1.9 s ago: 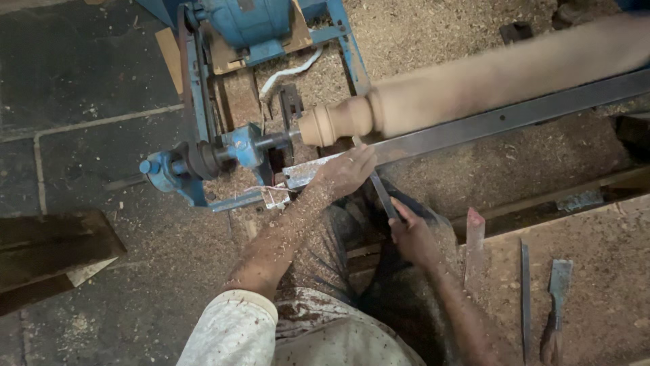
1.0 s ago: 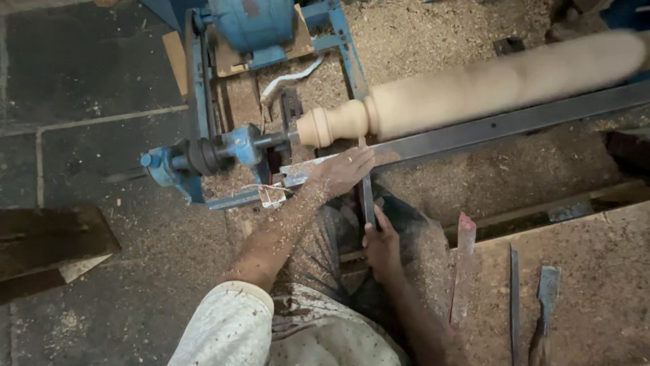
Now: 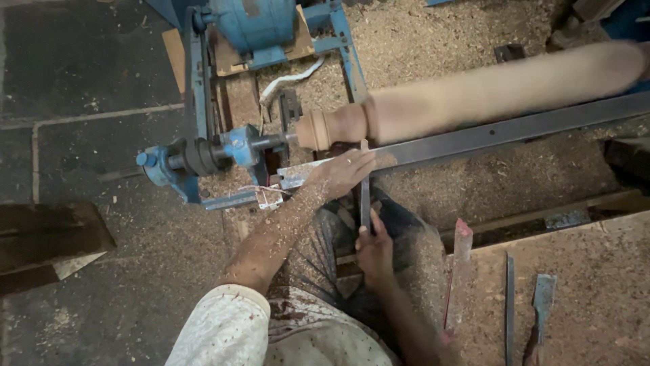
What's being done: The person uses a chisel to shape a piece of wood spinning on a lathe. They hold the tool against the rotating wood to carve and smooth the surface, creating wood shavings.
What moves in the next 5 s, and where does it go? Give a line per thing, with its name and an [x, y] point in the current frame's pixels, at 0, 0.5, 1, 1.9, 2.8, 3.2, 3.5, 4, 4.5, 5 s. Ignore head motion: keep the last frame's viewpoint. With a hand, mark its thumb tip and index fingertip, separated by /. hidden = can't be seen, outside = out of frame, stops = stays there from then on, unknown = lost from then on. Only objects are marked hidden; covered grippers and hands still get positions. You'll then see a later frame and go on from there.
left hand: [356, 179]/[371, 160] [358, 176]/[369, 157] [359, 177]/[370, 158] [358, 180]/[369, 161] [353, 182]/[365, 165] [352, 181]/[363, 163] [354, 184]/[367, 168] [355, 182]/[363, 167] [353, 180]/[362, 166] [353, 178]/[358, 165]
right hand: [360, 229]/[366, 211] [382, 227]/[384, 207] [372, 230]/[374, 213] [384, 229]/[384, 211] [362, 233]/[367, 215] [382, 232]/[382, 213] [360, 241]/[364, 222] [371, 236]/[375, 216] [377, 231]/[377, 211] [377, 234]/[379, 214]

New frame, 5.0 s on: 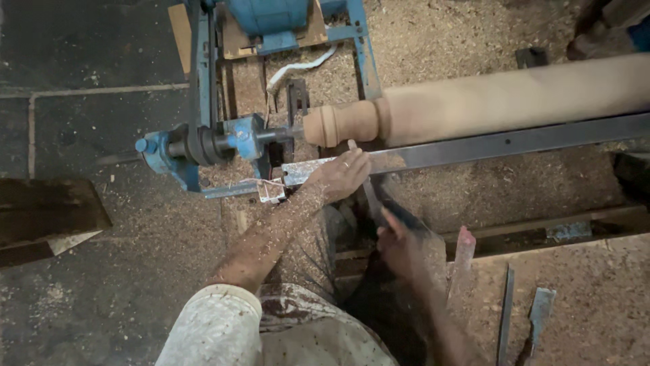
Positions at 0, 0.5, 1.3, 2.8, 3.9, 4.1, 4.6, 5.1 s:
long narrow steel gouge: [373, 199] [368, 203] [372, 199] [382, 194] [369, 223] [373, 218] [380, 217] [469, 333]
left hand: [360, 172]/[367, 160] [357, 181]/[372, 164] [355, 176]/[370, 161] [360, 173]/[366, 158] [352, 180]/[362, 166] [355, 181]/[364, 165] [351, 169]/[364, 156] [473, 292]/[492, 293]
right hand: [381, 232]/[384, 211] [365, 236]/[373, 215] [377, 231]/[381, 210] [392, 219]/[389, 199] [446, 326]/[448, 325] [437, 328]/[440, 327] [453, 352]/[457, 349] [426, 333]/[433, 317]

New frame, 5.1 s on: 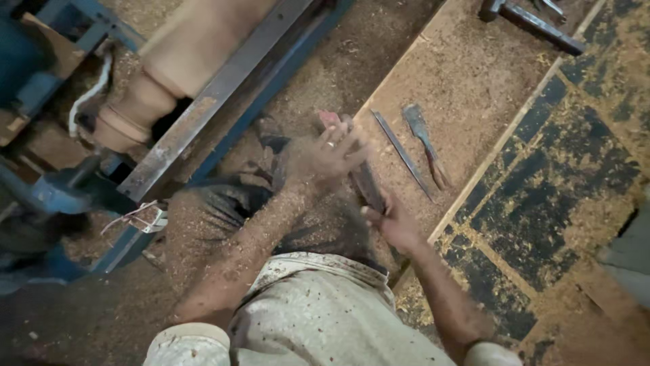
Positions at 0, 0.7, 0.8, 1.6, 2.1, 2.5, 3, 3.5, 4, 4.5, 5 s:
long narrow steel gouge: [366, 183] [356, 170] stops
wide flat chisel with handle: [426, 145] [445, 135] [442, 125] [233, 129] [235, 123] [230, 117] [233, 128] [220, 133] [220, 145] [230, 128] [234, 118]
left hand: [349, 152]/[362, 141] [191, 169]/[146, 161] [211, 152]/[165, 145] [203, 165]/[206, 135] [213, 158]/[206, 123] [215, 155]/[205, 121] [216, 152]/[204, 122] [207, 143]/[192, 123] [212, 143]/[201, 129] [216, 149]/[199, 119] [217, 153]/[206, 118]
right hand: [361, 211]/[362, 197] [441, 142]/[448, 148] [421, 138]/[424, 141] [261, 151]/[262, 134] [270, 131]/[272, 128] [262, 137]/[254, 120] [270, 157]/[266, 132] [249, 166]/[249, 137] [241, 180]/[245, 152] [264, 156]/[258, 132] [273, 132]/[260, 113]

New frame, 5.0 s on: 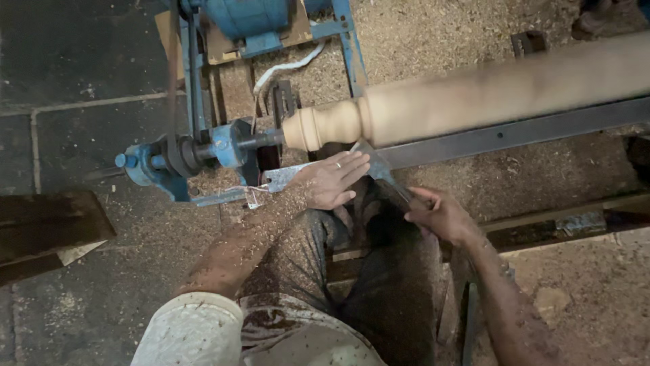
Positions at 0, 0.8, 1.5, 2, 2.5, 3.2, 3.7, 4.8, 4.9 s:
wide flat chisel with handle: [389, 181] [384, 184] [369, 191] [357, 192] [346, 193] [335, 193] [380, 187] [360, 191] [358, 192]
left hand: [350, 193]/[366, 162] [352, 192]/[362, 162] [354, 190]/[355, 163] [350, 184]/[351, 167] [350, 178]/[346, 165] [348, 173]/[350, 156] [347, 193]/[355, 167] [344, 184]/[341, 173] [344, 184]/[342, 173]
right hand: [410, 216]/[409, 188] [395, 225]/[399, 191] [367, 231]/[382, 200] [347, 230]/[365, 203] [328, 228]/[352, 204] [321, 223]/[332, 204] [396, 211]/[393, 196] [360, 221]/[367, 198] [357, 221]/[363, 198]

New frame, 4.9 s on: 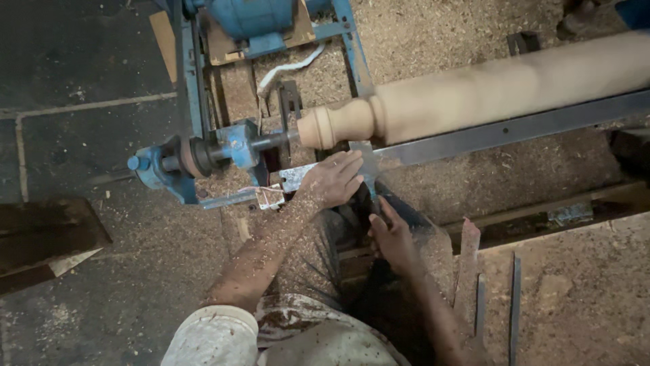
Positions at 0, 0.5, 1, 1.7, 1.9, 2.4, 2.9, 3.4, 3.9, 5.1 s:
wide flat chisel with handle: [372, 190] [361, 192] [389, 184] [390, 181] [384, 186] [371, 193] [361, 192] [360, 195] [357, 195] [316, 208]
left hand: [359, 182]/[357, 171] [360, 178]/[357, 169] [360, 189]/[367, 162] [358, 187]/[368, 159] [358, 185]/[363, 159] [361, 188]/[359, 176] [342, 189]/[348, 164] [342, 189]/[349, 164] [340, 189]/[347, 165] [306, 194]/[317, 175]
right hand: [372, 218]/[375, 196] [358, 222]/[364, 201] [395, 211]/[397, 192] [398, 209]/[397, 189] [389, 215]/[391, 195] [372, 223]/[375, 203] [364, 221]/[369, 200] [361, 222]/[367, 201] [363, 221]/[365, 206] [307, 240]/[335, 217]

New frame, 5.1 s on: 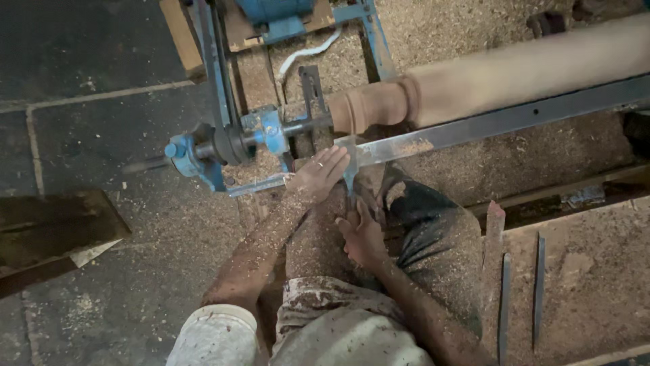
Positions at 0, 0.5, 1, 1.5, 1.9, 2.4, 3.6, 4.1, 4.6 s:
wide flat chisel with handle: [350, 185] [351, 180] [351, 180] [350, 181] [353, 184] [520, 243] [580, 281] stops
narrow steel skew chisel: [538, 291] [538, 291] [538, 291] [538, 291] [538, 291] [538, 291] [464, 223] [401, 169] [397, 170]
left hand: [334, 174]/[346, 154] [335, 173]/[346, 153] [337, 173]/[347, 151] [337, 173]/[347, 150] [337, 172]/[349, 151] [384, 184]/[368, 149] [406, 187]/[406, 154] [328, 178]/[377, 137] [368, 182]/[386, 152]
right hand: [338, 219]/[361, 198] [339, 216]/[360, 195] [339, 217]/[361, 195] [339, 216]/[360, 194] [342, 217]/[360, 193] [482, 272]/[489, 265] [471, 244]/[469, 239] [411, 187]/[403, 174] [413, 179]/[407, 167]

